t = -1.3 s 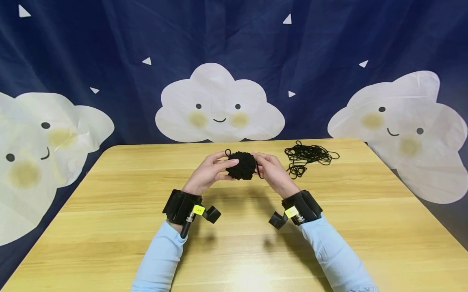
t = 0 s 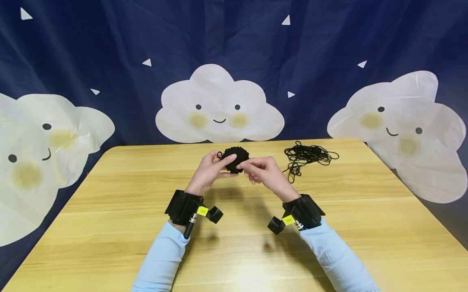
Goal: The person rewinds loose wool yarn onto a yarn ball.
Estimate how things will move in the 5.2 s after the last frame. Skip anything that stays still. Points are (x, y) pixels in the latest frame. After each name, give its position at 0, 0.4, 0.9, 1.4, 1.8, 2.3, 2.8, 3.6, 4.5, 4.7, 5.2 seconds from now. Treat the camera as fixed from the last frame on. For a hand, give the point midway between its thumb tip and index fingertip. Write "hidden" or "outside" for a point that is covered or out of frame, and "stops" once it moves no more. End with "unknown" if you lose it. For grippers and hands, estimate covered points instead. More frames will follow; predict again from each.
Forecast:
black yarn ball: (235, 159) (235, 156) (239, 162) (241, 167) (241, 172) (239, 172) (240, 160) (240, 170) (239, 175) (235, 171) (234, 158)
left hand: (229, 158) (228, 152) (235, 156) (239, 163) (240, 168) (239, 164) (232, 158) (238, 160) (240, 164) (238, 160) (228, 151)
right hand: (239, 167) (236, 180) (242, 178) (250, 170) (251, 162) (244, 160) (231, 178) (247, 175) (244, 163) (239, 168) (234, 180)

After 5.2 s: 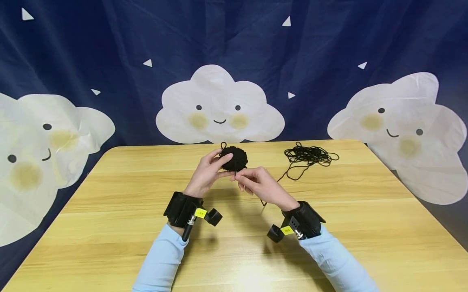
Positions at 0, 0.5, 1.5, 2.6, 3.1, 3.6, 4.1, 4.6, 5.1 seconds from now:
black yarn ball: (234, 159) (237, 160) (242, 169) (235, 163) (235, 160) (237, 165) (235, 169) (244, 182) (243, 171)
loose black yarn: (308, 156) (308, 155) (307, 156) (304, 160) (299, 165) (299, 165) (300, 165) (300, 167) (297, 169)
left hand: (228, 152) (232, 155) (239, 165) (232, 158) (229, 152) (234, 160) (234, 164) (245, 177) (240, 167)
right hand: (234, 181) (236, 182) (248, 163) (236, 170) (232, 183) (240, 183) (247, 172) (244, 161) (247, 171)

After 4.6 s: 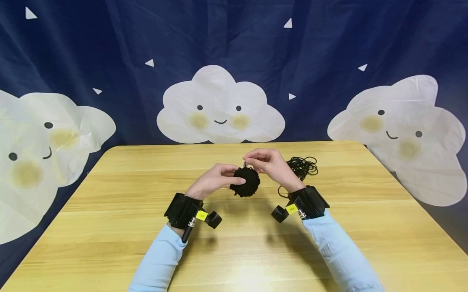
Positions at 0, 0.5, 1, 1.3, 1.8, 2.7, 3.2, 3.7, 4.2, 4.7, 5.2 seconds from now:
black yarn ball: (245, 182) (244, 171) (237, 160) (236, 158) (236, 162) (244, 168) (236, 157) (235, 159) (243, 173) (247, 174) (236, 157)
left hand: (245, 177) (241, 167) (232, 158) (231, 157) (233, 157) (241, 165) (229, 155) (231, 156) (244, 168) (244, 171) (232, 154)
right hand: (244, 161) (248, 171) (238, 179) (233, 182) (241, 164) (248, 164) (238, 176) (242, 170) (247, 157) (248, 159) (242, 172)

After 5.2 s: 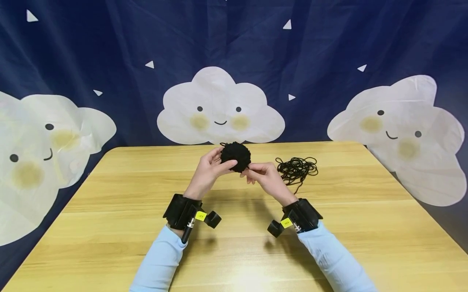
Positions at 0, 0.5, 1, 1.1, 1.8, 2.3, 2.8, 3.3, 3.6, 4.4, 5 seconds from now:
black yarn ball: (236, 157) (231, 154) (239, 165) (241, 168) (246, 172) (236, 154) (236, 156) (243, 172) (248, 173) (236, 157) (238, 164)
left hand: (232, 155) (225, 152) (240, 164) (241, 165) (245, 171) (234, 156) (233, 157) (243, 170) (244, 172) (233, 158) (236, 162)
right hand: (242, 173) (236, 177) (248, 162) (250, 158) (250, 158) (242, 172) (242, 167) (248, 156) (251, 156) (239, 176) (245, 164)

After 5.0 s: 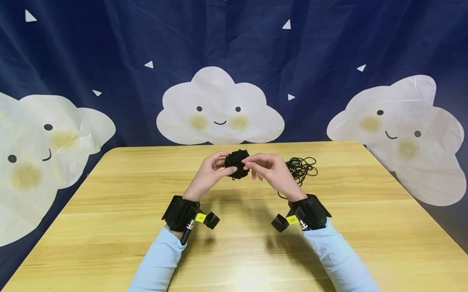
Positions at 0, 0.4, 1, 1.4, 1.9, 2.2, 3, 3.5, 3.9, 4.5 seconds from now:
black yarn ball: (237, 164) (242, 169) (247, 177) (245, 166) (234, 156) (233, 160) (237, 170) (244, 177) (245, 173) (239, 160)
left hand: (236, 163) (240, 167) (245, 176) (241, 166) (230, 155) (231, 157) (241, 168) (244, 175) (245, 172) (236, 159)
right hand: (245, 164) (251, 155) (249, 156) (249, 164) (242, 173) (240, 171) (244, 163) (248, 160) (249, 163) (241, 174)

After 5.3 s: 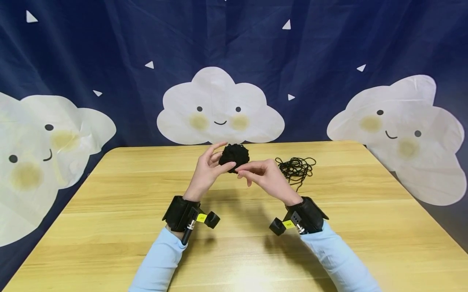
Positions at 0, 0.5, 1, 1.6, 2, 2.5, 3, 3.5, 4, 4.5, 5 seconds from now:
black yarn ball: (235, 157) (239, 169) (246, 179) (242, 165) (232, 155) (232, 158) (240, 170) (245, 177) (246, 175) (238, 160) (232, 156)
left hand: (230, 152) (241, 164) (245, 177) (238, 166) (228, 158) (233, 153) (239, 166) (245, 171) (242, 170) (234, 156) (228, 155)
right hand: (237, 173) (246, 161) (245, 161) (249, 170) (239, 175) (239, 173) (246, 162) (246, 162) (247, 164) (241, 176) (234, 179)

